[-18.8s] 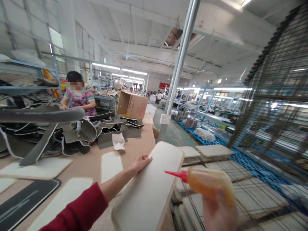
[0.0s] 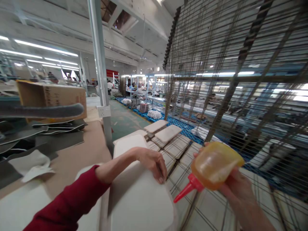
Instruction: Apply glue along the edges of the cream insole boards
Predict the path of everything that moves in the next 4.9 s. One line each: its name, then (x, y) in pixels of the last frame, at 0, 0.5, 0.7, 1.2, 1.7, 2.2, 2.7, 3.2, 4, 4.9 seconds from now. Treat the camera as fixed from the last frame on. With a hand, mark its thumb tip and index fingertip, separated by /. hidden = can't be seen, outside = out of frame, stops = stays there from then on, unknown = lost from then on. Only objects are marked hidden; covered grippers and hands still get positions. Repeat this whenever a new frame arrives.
amber glue bottle with red nozzle: (214, 167) (211, 170) (208, 171) (205, 172) (208, 175) (213, 178) (214, 178) (210, 175) (207, 181) (206, 190)
cream insole board: (139, 192) (138, 207) (136, 209) (132, 211) (129, 212) (125, 210) (125, 206) (124, 205) (117, 206) (111, 202)
left hand: (164, 192)/(163, 188) (164, 204)/(166, 200) (163, 206)/(167, 203) (158, 204)/(163, 202) (154, 196)/(157, 195) (147, 183)/(149, 182) (144, 176)/(139, 177) (140, 173)/(134, 173) (138, 170)/(133, 171) (133, 167)/(129, 169)
right hand: (232, 164)/(211, 145) (230, 167)/(206, 148) (226, 168)/(203, 148) (222, 169)/(203, 148) (226, 174)/(208, 150) (226, 179)/(214, 157) (227, 181)/(221, 160) (216, 178)/(215, 167) (213, 186)/(209, 171) (221, 190)/(206, 171)

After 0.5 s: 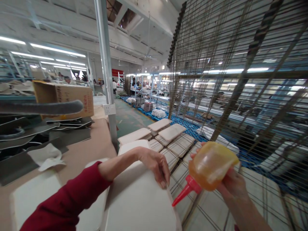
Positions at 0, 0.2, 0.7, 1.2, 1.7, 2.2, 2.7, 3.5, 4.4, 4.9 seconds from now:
amber glue bottle with red nozzle: (211, 166) (208, 166) (206, 168) (209, 171) (214, 174) (214, 174) (211, 171) (208, 178) (206, 185) (207, 181)
cream insole board: (140, 196) (137, 198) (134, 199) (131, 200) (128, 198) (128, 195) (126, 194) (120, 194) (115, 192) (114, 191)
left hand: (163, 194)/(166, 192) (162, 196)/(166, 195) (157, 194)/(163, 193) (155, 187)/(158, 188) (148, 176)/(151, 175) (145, 169)/(141, 170) (142, 166)/(136, 167) (140, 164)/(135, 165) (135, 161)/(132, 163) (133, 156)/(130, 158)
right hand: (230, 163)/(208, 145) (226, 163)/(204, 145) (222, 165)/(204, 145) (226, 169)/(209, 147) (225, 174)/(216, 155) (227, 177)/(223, 158) (217, 174)/(217, 164) (213, 183)/(210, 168) (220, 185)/(207, 167) unknown

